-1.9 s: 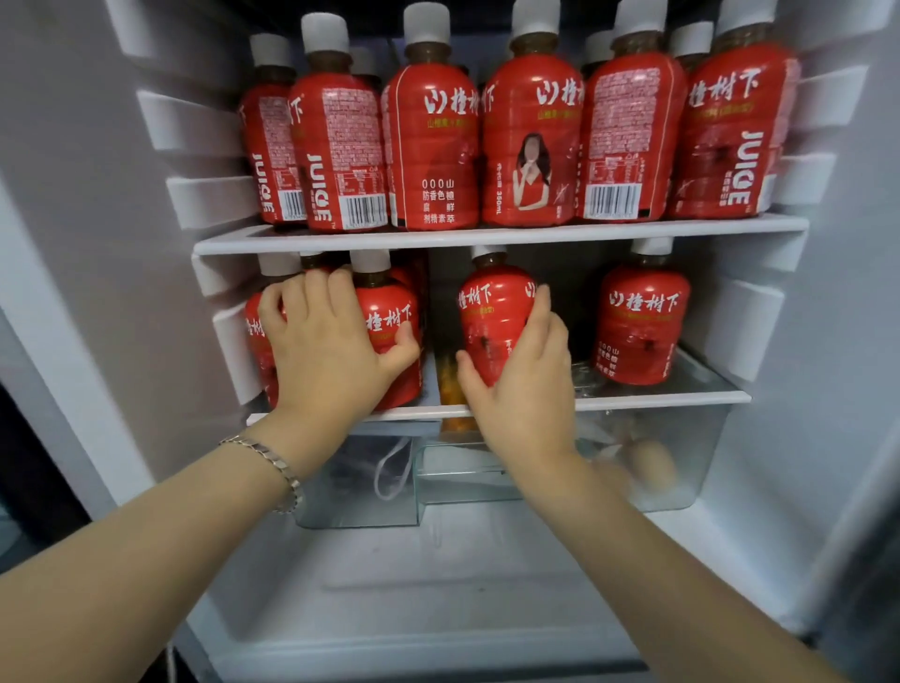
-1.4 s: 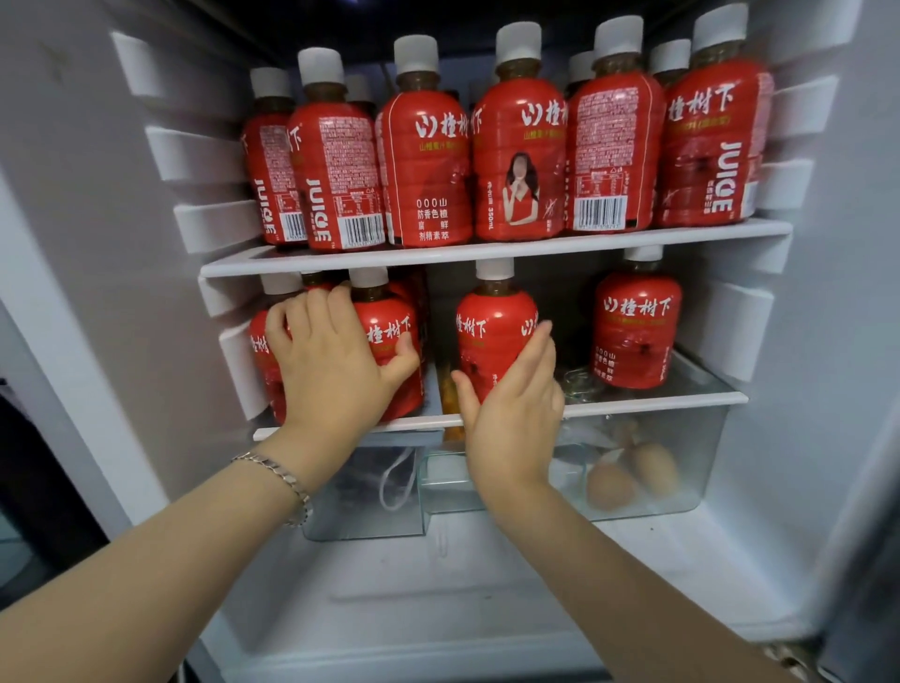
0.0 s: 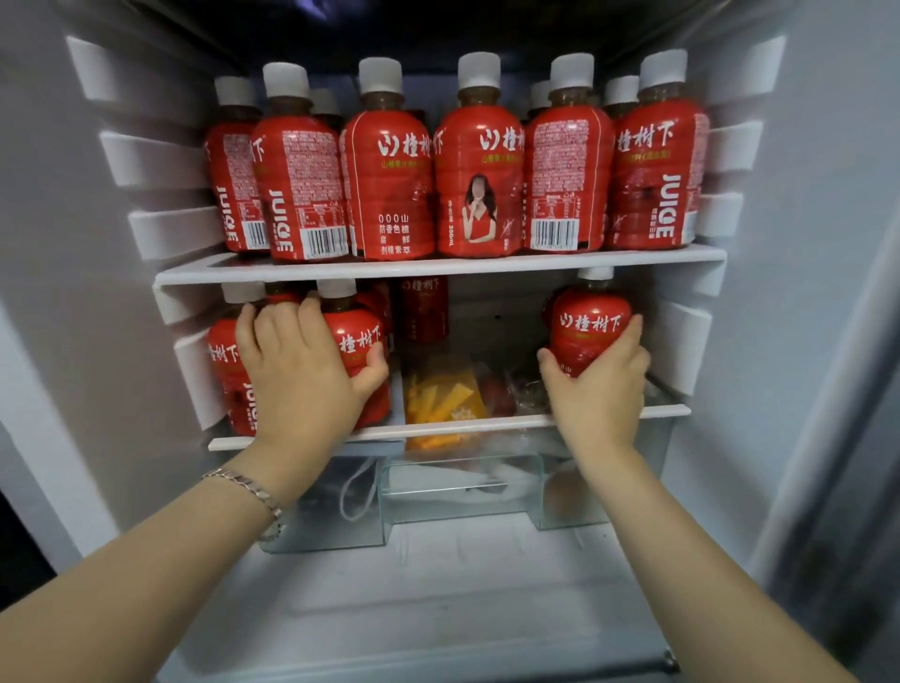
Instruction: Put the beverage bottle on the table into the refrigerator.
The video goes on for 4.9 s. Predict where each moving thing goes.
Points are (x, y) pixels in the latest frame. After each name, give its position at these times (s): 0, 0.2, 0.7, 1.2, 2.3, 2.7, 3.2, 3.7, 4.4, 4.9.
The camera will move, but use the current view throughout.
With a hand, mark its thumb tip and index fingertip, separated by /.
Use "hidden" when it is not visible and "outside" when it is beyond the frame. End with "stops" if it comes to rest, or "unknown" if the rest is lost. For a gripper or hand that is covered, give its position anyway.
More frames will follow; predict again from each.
red juice bottle with white cap: (589, 327) (522, 331) (420, 317) (417, 314) (417, 314) (417, 314) hidden hidden hidden hidden
red juice bottle with white cap: hidden (584, 320) (584, 320) (584, 320) (488, 334) (463, 342) (421, 326) (414, 334) stops
red juice bottle with white cap: (300, 179) (300, 179) (300, 179) (300, 179) (300, 179) (300, 179) (300, 179) (300, 179) (311, 193) (264, 228)
red juice bottle with white cap: (480, 173) (480, 173) (480, 173) (480, 173) (480, 173) (480, 173) (480, 173) (480, 173) (474, 177) (480, 332)
left hand: (369, 339)/(304, 312) (370, 339)/(305, 312) (367, 338)/(304, 310) (365, 337)/(300, 311) (370, 336)/(301, 310) (368, 335)/(301, 309) (371, 340)/(304, 310) (361, 340)/(317, 288) (329, 126)/(266, 104) (299, 217)/(186, 134)
right hand: (547, 347)/(640, 310) (487, 359)/(552, 315) (428, 344)/(433, 343) (445, 359)/(447, 351) (455, 341)/(507, 317) (421, 368)/(501, 304) (391, 352)/(445, 331) (443, 382)/(440, 377) (412, 161)/(434, 93) (421, 372)/(433, 312)

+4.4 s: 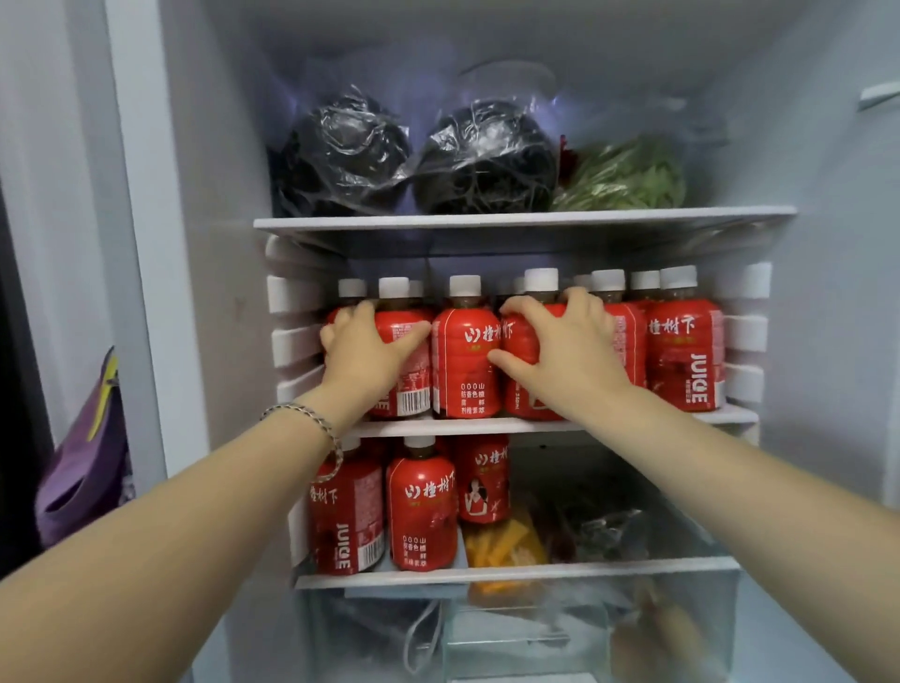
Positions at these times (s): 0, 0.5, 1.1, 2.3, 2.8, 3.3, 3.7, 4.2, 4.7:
red juice bottle with white cap: (399, 358) (396, 415) (397, 493) (591, 557) (599, 502) (544, 455) (528, 447) (545, 448) (545, 448)
red juice bottle with white cap: (536, 355) (554, 492) (487, 516) (496, 498) stops
red juice bottle with white cap: (619, 338) (619, 338) (619, 338) (619, 338) (619, 338) (619, 338) (619, 338) (619, 338) (599, 342)
left hand: (423, 316)/(374, 297) (429, 414)/(361, 361) (433, 482)/(381, 426) (617, 548)/(589, 475) (515, 490)/(461, 460) (510, 487)/(451, 459) (509, 488)/(451, 458) (501, 417)/(452, 374) (499, 345)/(425, 314)
right hand: (489, 346)/(504, 296) (507, 530)/(519, 479) (447, 526)/(454, 479) (554, 594)/(587, 475) (555, 492)/(612, 440) (525, 463)/(569, 455) (513, 488)/(522, 478) (578, 446)/(562, 448) (557, 359)/(625, 283)

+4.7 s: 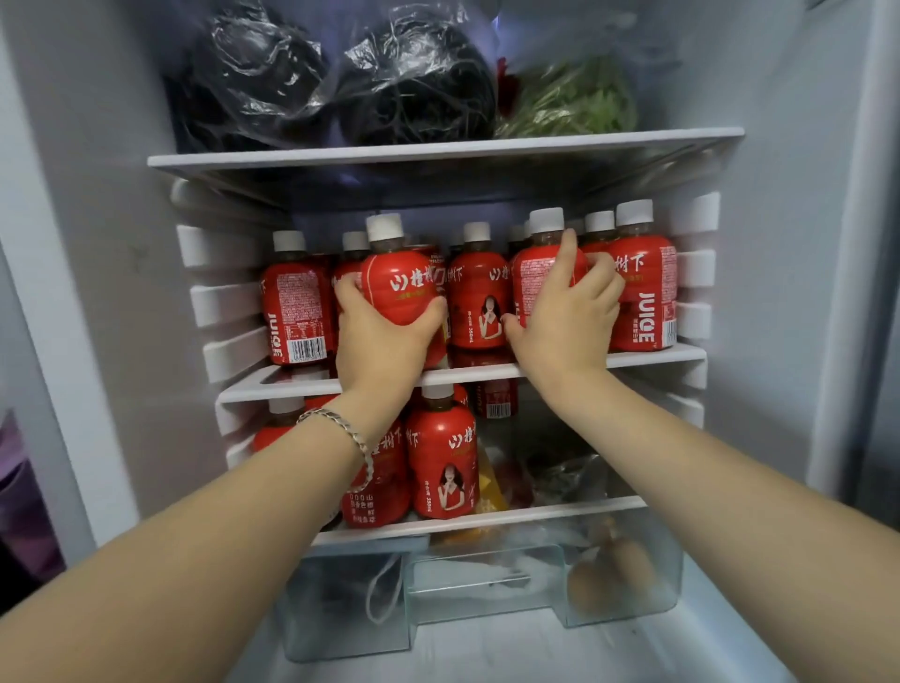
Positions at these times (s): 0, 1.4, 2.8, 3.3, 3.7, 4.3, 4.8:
red juice bottle with white cap: (402, 299) (503, 451) (512, 422) (521, 421) stops
red juice bottle with white cap: (548, 286) (558, 433) hidden hidden hidden hidden hidden
red juice bottle with white cap: (641, 286) (641, 286) (641, 286) (641, 286) (641, 286) (631, 277) (613, 407)
left hand: (444, 293)/(365, 264) (532, 485)/(474, 406) (473, 441)/(465, 409) (472, 438)/(468, 409) (474, 442)/(464, 412) (476, 441)/(464, 425) (476, 434)/(465, 423)
right hand: (507, 306)/(573, 222) (520, 440)/(570, 374) (488, 448)/(500, 390) (484, 473)/(492, 403) (501, 494)/(513, 465) (591, 301)/(646, 224) (559, 427)/(645, 361)

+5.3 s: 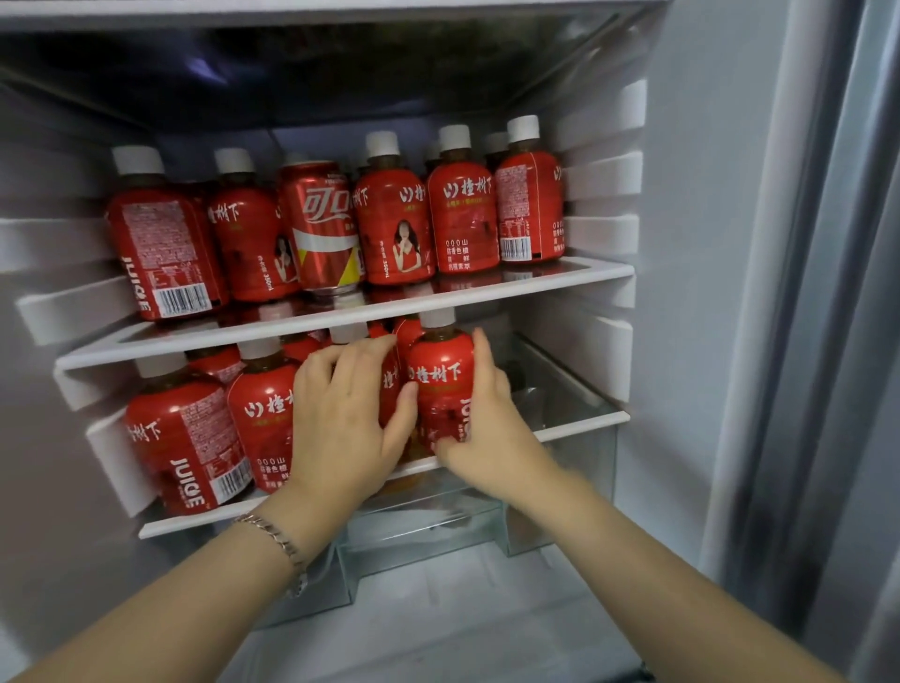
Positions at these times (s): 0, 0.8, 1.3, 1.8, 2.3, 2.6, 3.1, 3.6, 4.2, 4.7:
red Coca-Cola can: (321, 227) (321, 227) (321, 227) (321, 227) (321, 227) (321, 227) (321, 227) (324, 215) (324, 225) (352, 239)
red juice bottle with white cap: (463, 210) (463, 210) (463, 210) (463, 210) (463, 210) (463, 210) (463, 210) (454, 206) (472, 206) (559, 308)
left hand: (408, 375)/(386, 337) (448, 378)/(435, 338) (444, 375)/(431, 334) (447, 379)/(434, 338) (464, 408)/(433, 339) (462, 414)/(433, 342) (433, 366)/(432, 325) (348, 228)/(279, 163) (346, 214)/(305, 153) (404, 251)/(334, 155)
right hand: (428, 435)/(469, 321) (475, 379)/(464, 367) (453, 358)/(447, 334) (448, 373)/(429, 354) (420, 364)/(424, 363) (435, 360)/(433, 348) (521, 404)/(514, 400) (421, 207)/(436, 150) (424, 206)/(433, 155) (502, 319)/(547, 264)

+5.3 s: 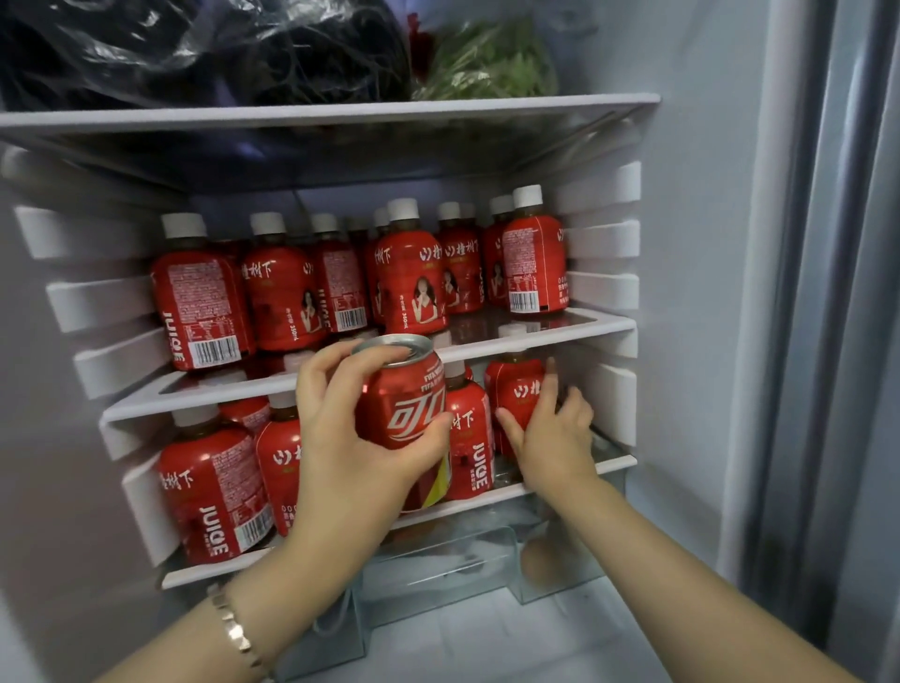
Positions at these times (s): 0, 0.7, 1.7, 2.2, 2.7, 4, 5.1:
red Coca-Cola can: (405, 420) (488, 424) (494, 390) (480, 379) (470, 367) (479, 369) (479, 369)
red juice bottle with white cap: (534, 258) (534, 258) (534, 258) (534, 258) (534, 258) (528, 249) (538, 419)
red juice bottle with white cap: (411, 276) (411, 276) (411, 276) (411, 276) (411, 276) (414, 278) (399, 421)
left hand: (457, 424)/(421, 364) (527, 457)/(492, 339) (473, 437)/(470, 391) (476, 437)/(473, 389) (473, 437)/(472, 388) (444, 268)/(386, 231) (447, 428)/(372, 348)
right hand: (503, 409)/(548, 370) (442, 437)/(471, 352) (466, 399)/(485, 350) (460, 408)/(479, 351) (455, 409)/(481, 348) (489, 265)/(502, 212) (490, 434)/(508, 383)

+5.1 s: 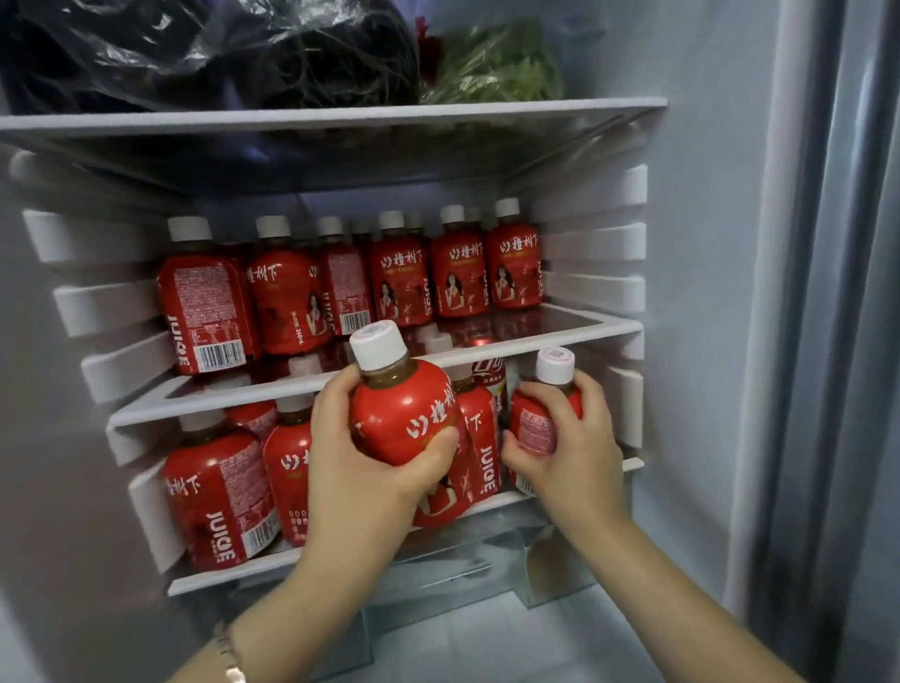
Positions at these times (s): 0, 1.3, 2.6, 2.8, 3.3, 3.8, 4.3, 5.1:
red juice bottle with white cap: (546, 423) hidden (494, 368) (494, 368) hidden hidden hidden hidden
red juice bottle with white cap: (411, 425) (490, 463) (530, 423) (530, 419) (537, 439) (537, 439) (537, 439) hidden
red juice bottle with white cap: (287, 296) (287, 296) (287, 296) (287, 296) (287, 296) (290, 289) (407, 271) (407, 271)
left hand: (459, 431)/(383, 352) (552, 478)/(493, 379) (457, 474)/(401, 391) (452, 472)/(399, 390) (287, 309)/(206, 238) (241, 297)/(213, 229) (239, 329)/(212, 264) (228, 306)/(206, 224)
right hand: (498, 437)/(515, 387) (489, 398)/(473, 366) (519, 370)/(523, 363) (522, 374)/(538, 368) (358, 315)/(349, 279) (246, 304)/(243, 249) (311, 283)/(277, 240) (239, 324)/(253, 273)

